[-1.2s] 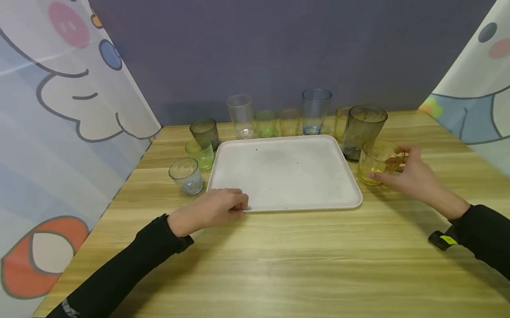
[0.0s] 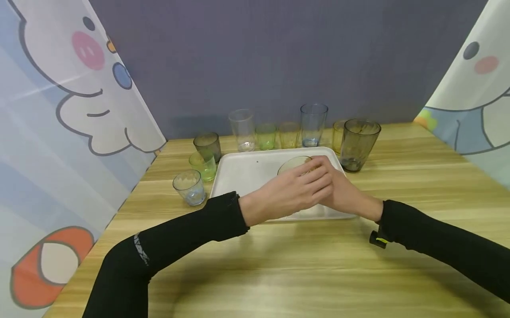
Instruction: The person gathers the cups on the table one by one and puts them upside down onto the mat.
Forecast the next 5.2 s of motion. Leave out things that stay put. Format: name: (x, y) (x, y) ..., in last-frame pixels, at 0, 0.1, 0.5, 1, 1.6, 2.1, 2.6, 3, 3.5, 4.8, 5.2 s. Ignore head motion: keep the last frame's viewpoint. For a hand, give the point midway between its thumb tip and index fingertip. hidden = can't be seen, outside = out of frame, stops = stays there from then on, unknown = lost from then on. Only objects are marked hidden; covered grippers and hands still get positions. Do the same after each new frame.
short yellow cup: (296, 174) (296, 174) (296, 174) (294, 176) (265, 157) (248, 153) (241, 151) (239, 154) stops
left hand: (323, 185) (319, 185) (314, 179) (305, 181) (272, 156) (251, 144) (240, 141) (238, 142) (236, 143) (243, 227) (243, 227)

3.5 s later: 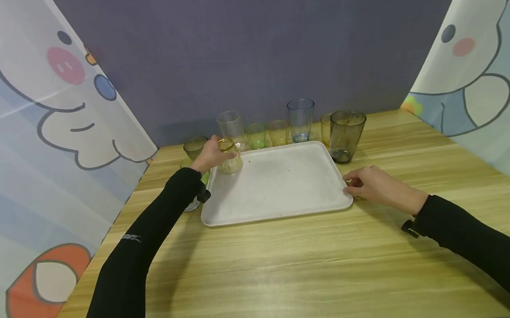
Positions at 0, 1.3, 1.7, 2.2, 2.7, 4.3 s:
tall smoky gray cup: (346, 136) (346, 136) (346, 136) (345, 137) (340, 131) (285, 170)
left hand: (225, 145) (238, 228) (237, 228) (237, 228) (239, 226) (302, 179)
right hand: (347, 187) (369, 142) (364, 129) (354, 133) (350, 129) unknown

